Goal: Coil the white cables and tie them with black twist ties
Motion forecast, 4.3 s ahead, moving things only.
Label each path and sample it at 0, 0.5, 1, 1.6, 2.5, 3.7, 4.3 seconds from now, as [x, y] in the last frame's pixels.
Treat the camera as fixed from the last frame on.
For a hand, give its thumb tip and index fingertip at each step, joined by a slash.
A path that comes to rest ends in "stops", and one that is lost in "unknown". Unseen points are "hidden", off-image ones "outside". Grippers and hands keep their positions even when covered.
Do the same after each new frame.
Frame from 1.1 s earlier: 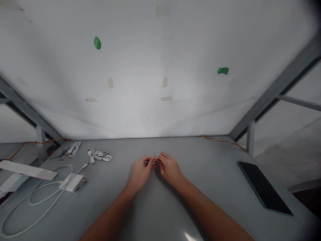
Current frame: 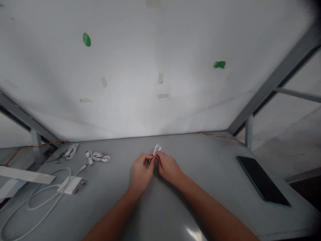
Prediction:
left hand: [154, 158]/[154, 159] [157, 162]/[156, 151] [151, 156]/[158, 170] [155, 160]/[156, 155] [141, 156]/[142, 149] stops
right hand: [158, 159]/[155, 160] [157, 162]/[157, 167] [159, 161]/[161, 166] [159, 158]/[162, 163] [162, 155]/[161, 146] [164, 150]/[163, 151] [166, 153]/[166, 151]

